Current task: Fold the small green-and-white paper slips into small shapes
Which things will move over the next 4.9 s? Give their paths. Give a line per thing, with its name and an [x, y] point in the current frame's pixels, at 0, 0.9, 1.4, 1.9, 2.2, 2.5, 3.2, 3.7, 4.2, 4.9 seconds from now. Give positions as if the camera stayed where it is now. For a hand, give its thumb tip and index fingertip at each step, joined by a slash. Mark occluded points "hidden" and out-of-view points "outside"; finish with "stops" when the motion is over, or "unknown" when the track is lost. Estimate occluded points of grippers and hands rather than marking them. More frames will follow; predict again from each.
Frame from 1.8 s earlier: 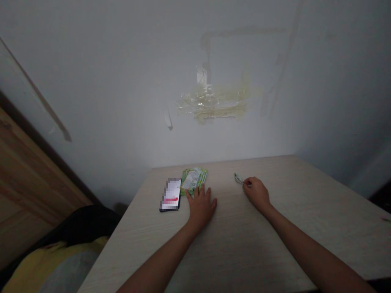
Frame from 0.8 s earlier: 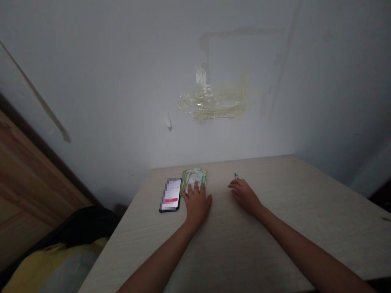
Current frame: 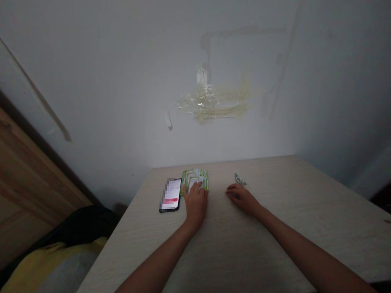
green-and-white printed paper slip: [199, 182] [220, 192] stops
left hand: [206, 191]/[207, 192] [219, 202]/[222, 196] [220, 209]/[221, 198] [218, 204]/[220, 199] [215, 199]/[218, 195] [216, 200]/[219, 191] [216, 203]/[220, 200] [218, 203]/[222, 200] [216, 202]/[220, 197] [213, 197]/[215, 195]
right hand: [230, 195]/[225, 194] [229, 198]/[224, 195] [226, 206]/[222, 191] [227, 202]/[223, 196] [228, 203]/[224, 196] [229, 197]/[226, 191] stops

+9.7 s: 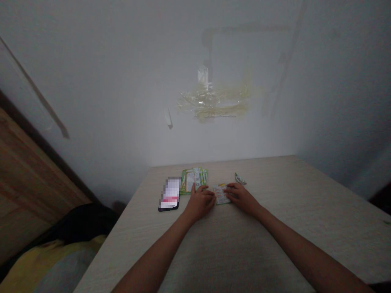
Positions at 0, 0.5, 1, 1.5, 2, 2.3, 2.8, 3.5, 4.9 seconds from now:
right hand: [227, 196]/[223, 190] [228, 195]/[225, 191] [229, 193]/[227, 192] [230, 194]/[227, 194] [230, 196]/[229, 197] [231, 197]/[229, 198] [233, 199]/[232, 202] [235, 202]/[234, 205] [231, 200]/[228, 200]

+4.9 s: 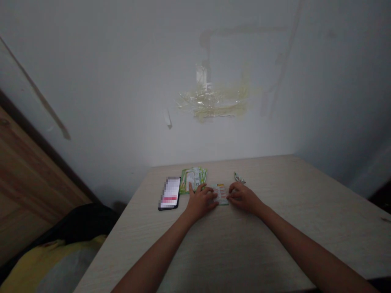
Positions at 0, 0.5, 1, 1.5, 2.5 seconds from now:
right hand: [230, 199]/[228, 199] [229, 194]/[227, 195] [228, 193]/[226, 192] [228, 190]/[224, 187] [228, 193]/[227, 195]

